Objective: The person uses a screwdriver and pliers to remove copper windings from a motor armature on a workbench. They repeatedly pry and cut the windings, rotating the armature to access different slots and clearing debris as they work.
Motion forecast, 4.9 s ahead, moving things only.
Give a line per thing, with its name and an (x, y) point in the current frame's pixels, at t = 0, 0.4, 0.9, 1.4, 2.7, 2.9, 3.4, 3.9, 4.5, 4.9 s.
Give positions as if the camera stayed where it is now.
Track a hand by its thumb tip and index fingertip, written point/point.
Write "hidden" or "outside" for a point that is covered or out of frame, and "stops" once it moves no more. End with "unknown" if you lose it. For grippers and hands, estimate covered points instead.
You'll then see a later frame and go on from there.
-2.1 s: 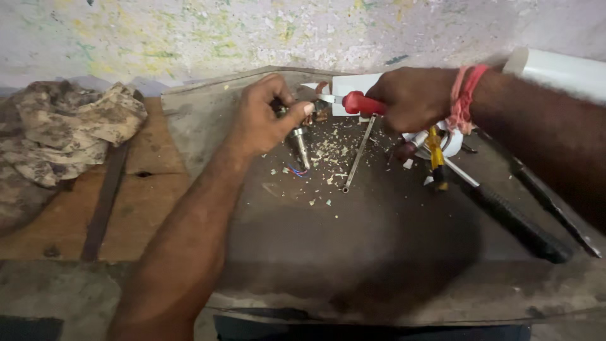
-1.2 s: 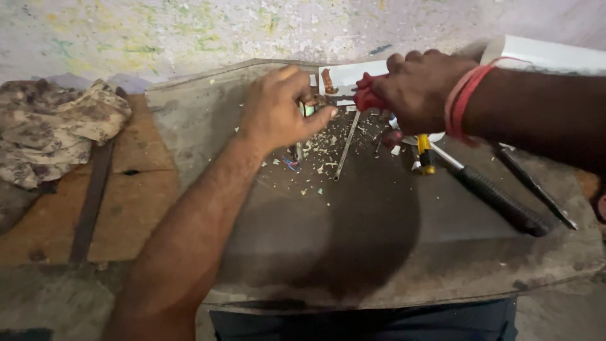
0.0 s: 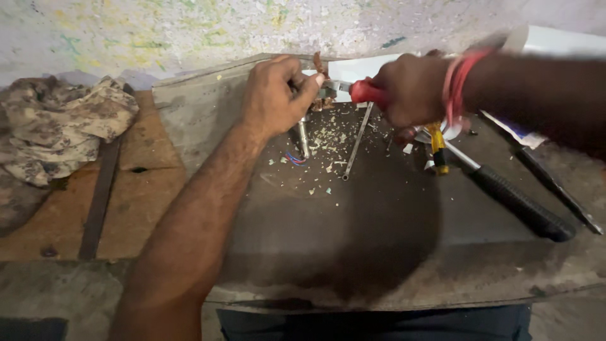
motor armature with copper windings and shaft: (303, 102) (300, 98) (299, 102) (298, 103) (290, 105) (291, 107) (295, 107) (293, 107) (294, 108) (299, 107)
red-handled cutting pliers: (365, 92) (363, 73) (413, 106) (409, 185) (385, 189) stops
yellow screwdriver with black tape: (437, 138) (437, 138) (437, 138) (437, 138) (391, 55) (383, 75) (396, 59) (377, 115) (397, 106) (392, 96)
small bundle of copper wire: (320, 65) (307, 71) (360, 98) (356, 129) stops
left hand: (316, 79)/(291, 92) (314, 81)/(287, 90) (315, 94)/(294, 91) (314, 87)/(294, 86) (299, 105)/(284, 74) (300, 99)/(289, 69) (302, 100)/(291, 71) (300, 100)/(288, 73) (304, 97)/(291, 68) (307, 102)/(296, 75)
right hand: (404, 128)/(383, 103) (383, 87)/(385, 66) (425, 112)/(422, 92) (425, 206)/(406, 169) (364, 70)/(376, 54) (358, 86)/(372, 67) (366, 62)/(362, 80) (337, 103)/(341, 104) (359, 87)/(364, 87) (355, 97)/(361, 95)

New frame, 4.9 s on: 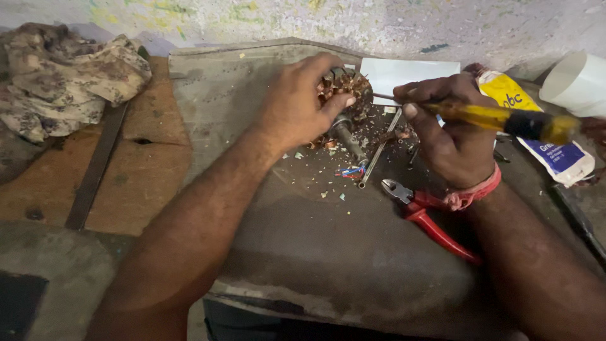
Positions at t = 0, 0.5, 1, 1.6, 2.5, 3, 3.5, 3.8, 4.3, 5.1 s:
motor armature with copper windings and shaft: (339, 104) (347, 104) (350, 102) (350, 103) (350, 101) (352, 104) (352, 104) (353, 104) (354, 103) (358, 106)
yellow screwdriver with black tape: (464, 113) (437, 122) (437, 135) (481, 69) (457, 119) (488, 73) (408, 135) (477, 84) (413, 137) (414, 123)
left hand: (350, 101)/(341, 69) (356, 106)/(349, 68) (355, 104)/(349, 66) (354, 108)/(348, 71) (355, 105)/(350, 66) (356, 107)/(353, 72) (359, 108)/(356, 68) (361, 106)/(354, 68) (358, 107)/(355, 68) (357, 110)/(359, 76)
right hand: (411, 105)/(419, 104) (397, 108)/(402, 111) (394, 121)/(400, 109) (433, 72)/(435, 71) (400, 99)/(403, 97) (424, 80)/(428, 77) (385, 125)/(396, 115) (422, 81)/(430, 80) (388, 119)/(396, 114) (393, 115)/(404, 113)

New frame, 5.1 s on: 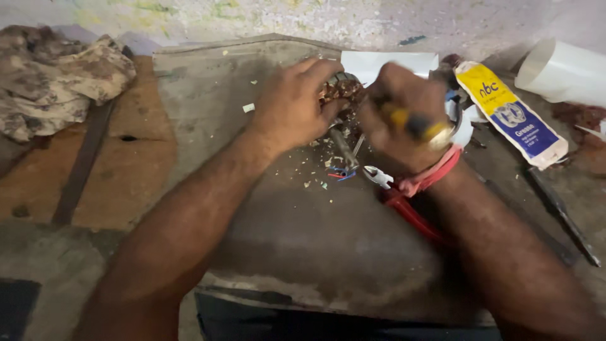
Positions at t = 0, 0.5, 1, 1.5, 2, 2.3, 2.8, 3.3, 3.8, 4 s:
motor armature with copper windings and shaft: (339, 100) (325, 102) (299, 100) (311, 101) (312, 103) (311, 102) (309, 100) (308, 103) (300, 98) (295, 96)
yellow screwdriver with black tape: (393, 115) (469, 64) (435, 132) (396, 154) (409, 142) (459, 104) (422, 123) (442, 82) (436, 94) (415, 113)
left hand: (339, 104)/(339, 70) (332, 101)/(324, 70) (310, 99)/(311, 72) (320, 105)/(319, 76) (319, 105)/(315, 73) (319, 102)/(315, 71) (318, 99)/(310, 68) (320, 100)/(313, 69) (307, 91)/(296, 63) (304, 83)/(294, 53)
right hand: (373, 108)/(383, 105) (429, 55)/(428, 65) (369, 114)/(383, 108) (357, 117)/(366, 120) (365, 107)/(378, 111) (397, 90)/(411, 97) (365, 99)/(375, 100) (396, 74)/(396, 86) (380, 88)/(390, 96) (366, 101)/(377, 105)

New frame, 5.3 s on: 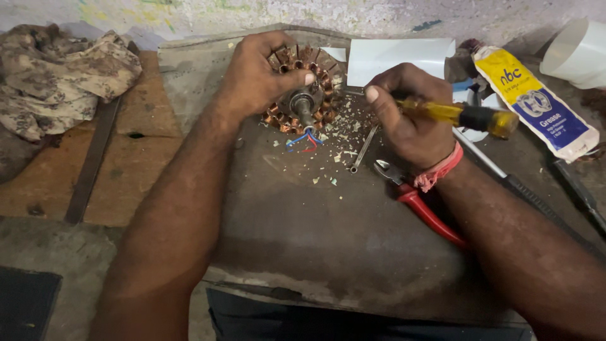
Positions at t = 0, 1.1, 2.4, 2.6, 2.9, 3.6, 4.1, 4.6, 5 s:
motor armature with copper windings and shaft: (303, 90) (306, 95) (308, 95) (311, 92) (322, 94) (335, 91) (338, 93) (336, 92) (342, 91)
yellow screwdriver with black tape: (426, 109) (484, 80) (402, 162) (449, 134) (441, 127) (416, 122) (397, 141) (460, 67) (417, 126)
left hand: (310, 79)/(303, 53) (310, 100)/(312, 59) (318, 93)/(315, 60) (324, 87)/(315, 45) (332, 88)/(324, 50) (341, 103)/(337, 62) (342, 99)/(336, 61) (342, 99)/(332, 60) (342, 96)/(336, 61)
right hand: (370, 90)/(380, 99) (408, 82)/(420, 77) (356, 137)/(375, 138) (385, 102)/(397, 100) (384, 100)/(393, 103) (370, 96)/(373, 93) (366, 114)/(372, 107) (407, 69)/(401, 74) (376, 104)/(379, 94)

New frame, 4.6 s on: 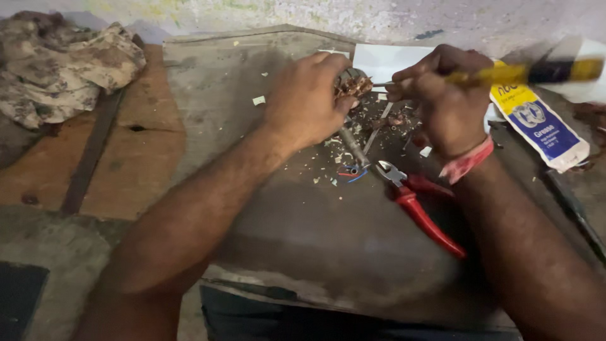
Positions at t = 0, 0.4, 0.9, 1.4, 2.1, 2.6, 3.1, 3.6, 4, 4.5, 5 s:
motor armature with copper windings and shaft: (349, 96) (356, 95) (350, 97) (354, 93) (358, 96) (352, 95) (357, 95) (352, 97) (348, 97) (338, 102) (335, 97)
yellow screwdriver with black tape: (478, 78) (433, 136) (488, 68) (383, 157) (431, 128) (475, 87) (487, 67) (480, 82) (496, 89) (481, 95) (458, 122)
right hand: (424, 77)/(418, 82) (393, 111)/(396, 101) (421, 68)/(416, 77) (365, 131)/(379, 121) (390, 104)/(395, 102) (403, 81)/(407, 86) (424, 77)/(419, 81) (411, 75)/(411, 91) (443, 78)/(438, 78) (418, 90)/(421, 95) (397, 100)/(409, 103)

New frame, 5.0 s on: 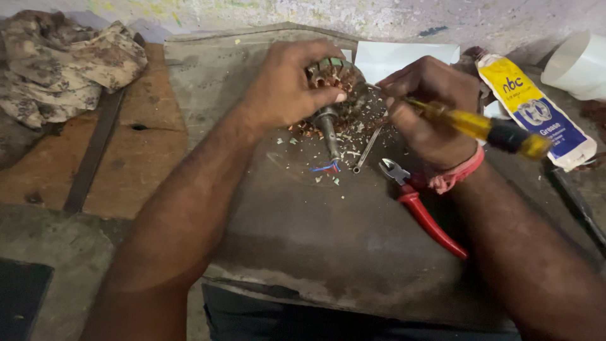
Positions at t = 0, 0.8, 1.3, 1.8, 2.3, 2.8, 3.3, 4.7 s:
motor armature with copper windings and shaft: (329, 95) (331, 97) (326, 96) (323, 94) (315, 92) (315, 91) (314, 91) (311, 87)
yellow screwdriver with black tape: (450, 117) (463, 102) (482, 102) (472, 98) (424, 135) (441, 96) (441, 94) (448, 94)
left hand: (343, 95)/(347, 58) (344, 100)/(347, 62) (336, 97)/(338, 56) (331, 93)/(333, 54) (317, 80)/(323, 46) (321, 79)/(327, 44) (323, 82)/(327, 46) (314, 73)/(317, 46)
right hand: (389, 95)/(401, 99) (404, 95)/(411, 98) (413, 88)/(423, 89) (398, 93)/(402, 95) (376, 96)/(385, 105) (393, 81)/(389, 75) (399, 77)/(390, 74) (395, 80)/(393, 81)

